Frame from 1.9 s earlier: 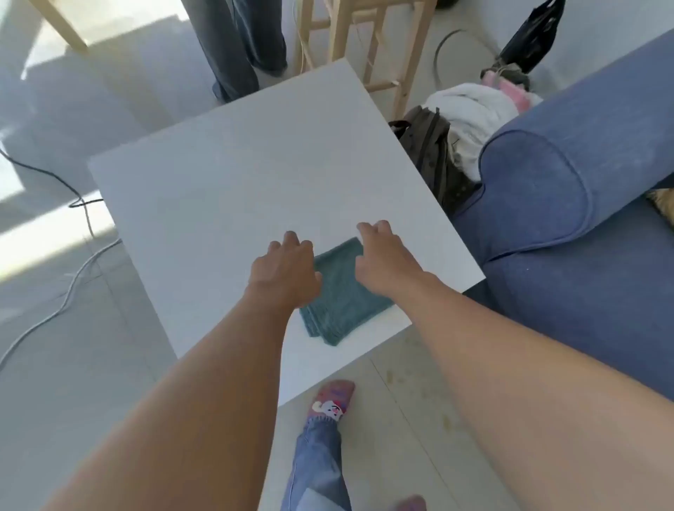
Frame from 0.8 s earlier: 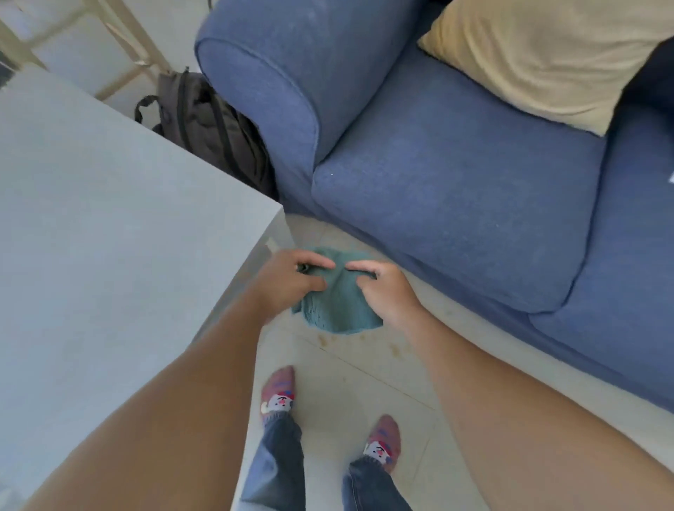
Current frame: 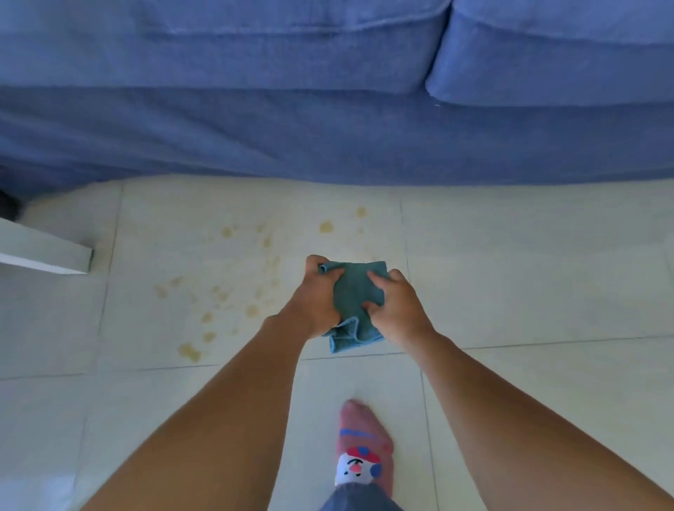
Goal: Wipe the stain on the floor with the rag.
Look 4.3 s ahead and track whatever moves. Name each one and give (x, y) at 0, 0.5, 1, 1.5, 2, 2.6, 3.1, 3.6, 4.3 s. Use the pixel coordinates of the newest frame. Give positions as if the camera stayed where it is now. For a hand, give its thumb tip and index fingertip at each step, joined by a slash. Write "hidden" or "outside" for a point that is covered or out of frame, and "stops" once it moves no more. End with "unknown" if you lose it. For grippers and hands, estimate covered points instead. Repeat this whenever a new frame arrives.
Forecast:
teal folded rag: (355, 302) (353, 298) (373, 292) (361, 286) (369, 285) (353, 255) (360, 328) (352, 334) (290, 356)
left hand: (340, 299)/(343, 274) (324, 308)/(325, 273) (322, 322)/(303, 270) (309, 292)/(305, 255) (308, 291)/(304, 253) (309, 289)/(298, 248) (277, 314)/(269, 277) (216, 423)/(150, 360) (207, 438)/(144, 366)
right hand: (366, 303)/(370, 271) (365, 299)/(370, 270) (348, 293)/(363, 259) (339, 292)/(338, 265) (349, 296)/(347, 270) (340, 268)/(330, 245) (337, 341)/(335, 309) (329, 332)/(341, 298) (270, 372)/(268, 328)

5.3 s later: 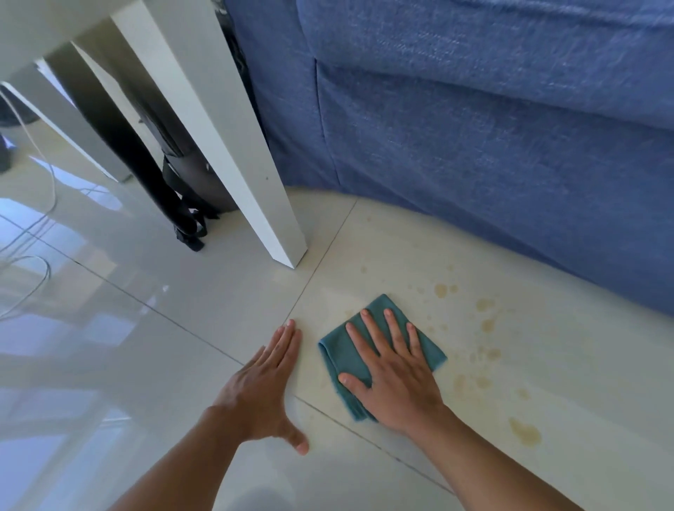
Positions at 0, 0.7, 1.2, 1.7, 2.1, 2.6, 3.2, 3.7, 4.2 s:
teal folded rag: (380, 356) (363, 390) (355, 388) (386, 355) (399, 265) (391, 368) (599, 482) (462, 277) (510, 342)
left hand: (317, 449)/(292, 321) (314, 449)/(296, 329) (312, 448)/(294, 330) (319, 379)/(298, 323) (335, 371)/(309, 320) (326, 364)/(306, 320) (402, 414)/(377, 356) (398, 403)/(375, 356) (391, 399)/(374, 355)
right hand: (343, 371)/(353, 317) (324, 408)/(330, 350) (312, 409)/(324, 346) (341, 363)/(363, 312) (360, 275)/(382, 229) (362, 376)/(362, 330) (550, 454)/(594, 416) (437, 284)/(431, 243) (471, 343)/(491, 295)

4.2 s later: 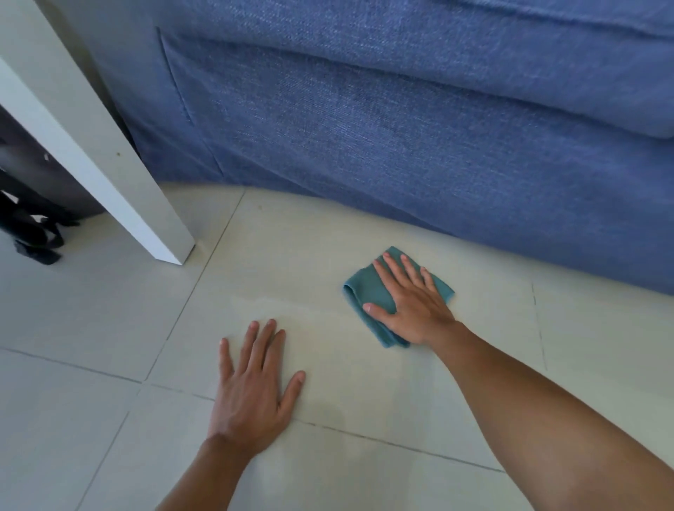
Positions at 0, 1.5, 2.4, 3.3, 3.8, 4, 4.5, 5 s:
teal folded rag: (397, 296) (415, 320) (295, 263) (356, 320) (435, 372) (376, 372) (318, 263) (442, 308)
left hand: (299, 372)/(280, 337) (226, 369)/(208, 331) (207, 377)/(200, 343) (220, 378)/(209, 345) (224, 381)/(211, 346) (259, 384)/(245, 349) stops
right hand: (366, 304)/(377, 260) (382, 324)/(395, 282) (263, 268)/(278, 232) (322, 326)/(342, 284) (398, 360)/(432, 330) (336, 374)/(362, 325) (286, 266)/(302, 234) (411, 299)/(432, 270)

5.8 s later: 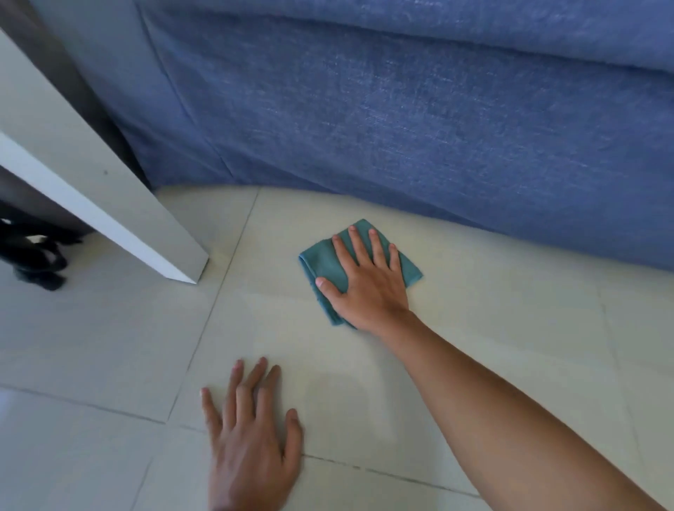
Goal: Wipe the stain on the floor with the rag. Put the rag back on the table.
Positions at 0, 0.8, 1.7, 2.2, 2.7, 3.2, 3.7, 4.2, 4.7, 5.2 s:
teal folded rag: (358, 272) (380, 340) (407, 271) (330, 425) (250, 351) (263, 352) (279, 375) (253, 389) hidden hidden
left hand: (291, 417)/(274, 375) (282, 416)/(265, 375) (282, 410)/(274, 371) (165, 414)/(151, 384) (175, 411)/(157, 386) (237, 334)/(236, 278) (259, 361)/(243, 336) (230, 416)/(211, 347) unknown
right hand: (322, 276)/(339, 234) (342, 355)/(350, 300) (372, 268)/(389, 232) (295, 474)/(284, 392) (218, 376)/(217, 321) (287, 328)/(281, 313) (312, 335)/(302, 307) (298, 388)/(261, 353) unknown

